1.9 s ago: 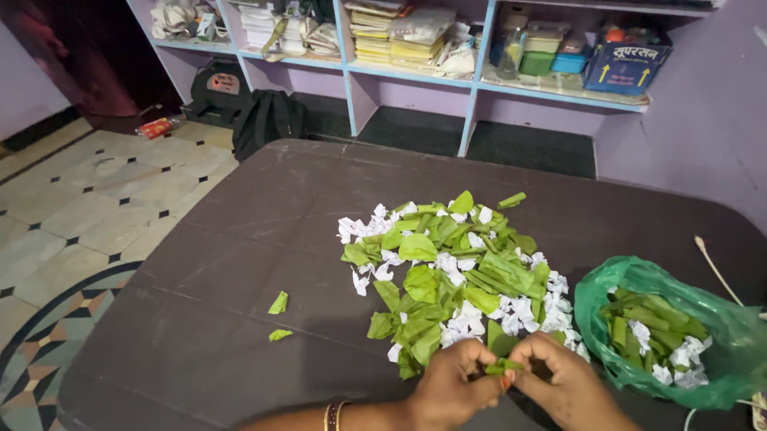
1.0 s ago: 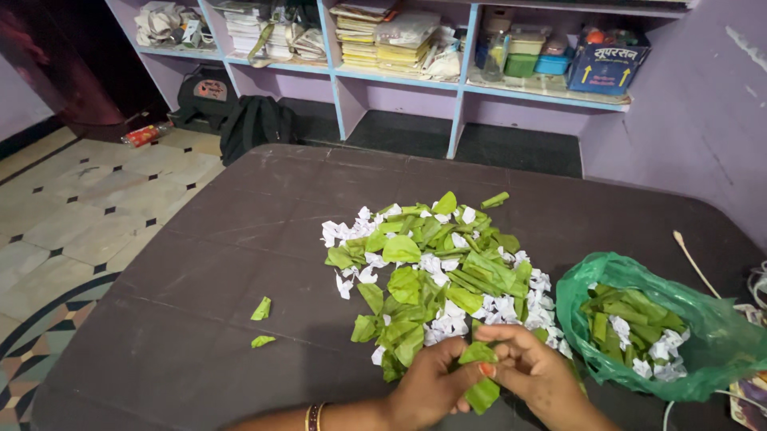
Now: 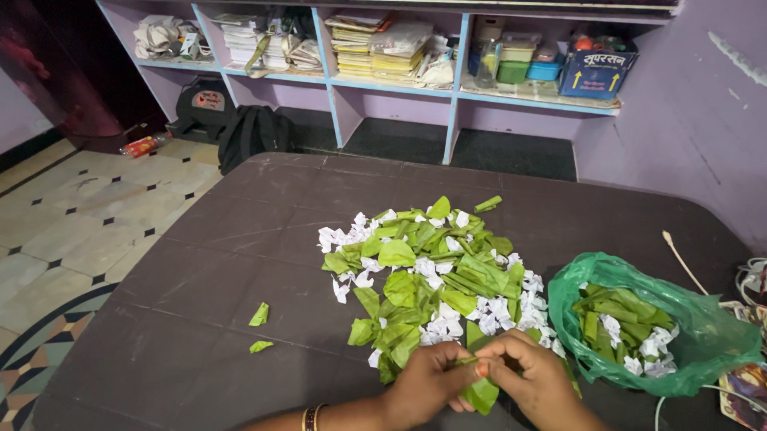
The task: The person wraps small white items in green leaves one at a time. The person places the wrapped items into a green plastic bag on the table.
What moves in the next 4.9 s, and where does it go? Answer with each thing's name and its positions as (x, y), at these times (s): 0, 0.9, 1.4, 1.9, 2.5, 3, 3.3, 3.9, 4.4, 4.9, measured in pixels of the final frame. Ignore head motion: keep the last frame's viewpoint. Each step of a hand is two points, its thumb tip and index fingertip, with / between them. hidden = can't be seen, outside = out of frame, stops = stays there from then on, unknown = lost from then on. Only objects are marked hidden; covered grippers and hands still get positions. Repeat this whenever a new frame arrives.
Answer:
green leaf: (478, 383) (476, 375) (475, 377) (477, 379) (474, 373) (473, 371) (473, 370) (472, 369) (473, 367) (477, 365)

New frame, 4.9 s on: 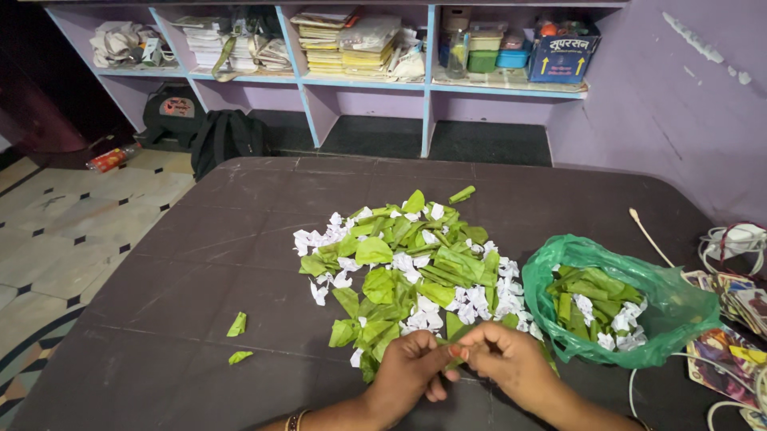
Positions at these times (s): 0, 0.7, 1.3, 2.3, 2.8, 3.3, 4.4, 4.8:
left hand: (452, 350)/(446, 363) (451, 352)/(446, 362) (449, 354)/(449, 362) (452, 357)/(453, 361) (450, 360)/(448, 350) (447, 352)/(449, 353) (472, 402)/(477, 375) (461, 383)/(464, 355)
right hand: (462, 350)/(456, 350) (460, 356)/(457, 356) (464, 360)/(459, 356) (473, 358)/(457, 348) (467, 362)/(457, 354) (462, 366)/(451, 342) (587, 298)/(583, 286) (529, 326)/(501, 291)

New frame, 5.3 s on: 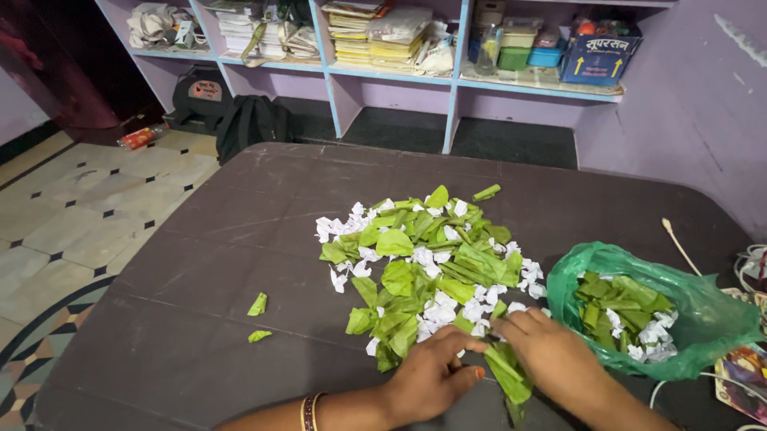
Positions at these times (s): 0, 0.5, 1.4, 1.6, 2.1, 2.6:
small white crumpled paper piece: hidden (490, 343) (477, 352) (475, 352) (482, 356) (484, 357)
left hand: (478, 376)/(483, 349) (476, 361)/(476, 322) (480, 364)/(477, 351) (475, 361)/(475, 362) (475, 363)/(476, 367) (475, 363)/(470, 351)
right hand: (518, 350)/(493, 324) (499, 351)/(493, 337) (494, 364)/(483, 348) (492, 358)/(486, 354) (492, 376)/(474, 341) (500, 360)/(492, 352)

